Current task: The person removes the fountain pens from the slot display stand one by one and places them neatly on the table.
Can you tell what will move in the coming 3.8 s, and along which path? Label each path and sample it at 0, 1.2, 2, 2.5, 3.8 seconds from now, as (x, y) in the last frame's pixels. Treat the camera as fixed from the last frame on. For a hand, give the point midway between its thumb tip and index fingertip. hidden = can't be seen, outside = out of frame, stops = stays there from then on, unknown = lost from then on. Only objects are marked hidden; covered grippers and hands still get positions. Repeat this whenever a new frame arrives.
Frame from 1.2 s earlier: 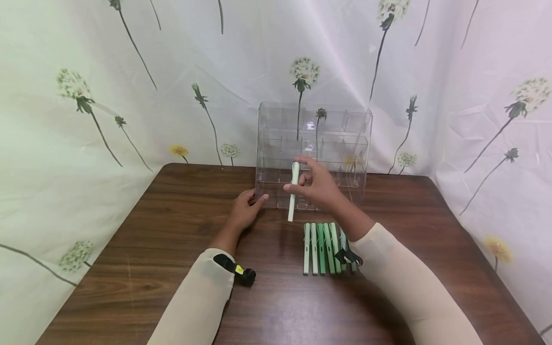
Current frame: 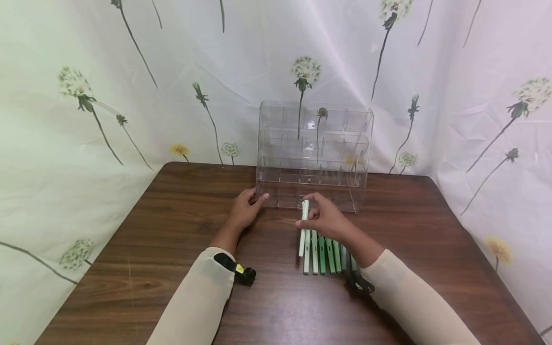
pale green fountain pen: (304, 228) (301, 240) (300, 245) stops
right hand: (288, 210) (285, 224) (285, 226) (285, 226) (284, 231)

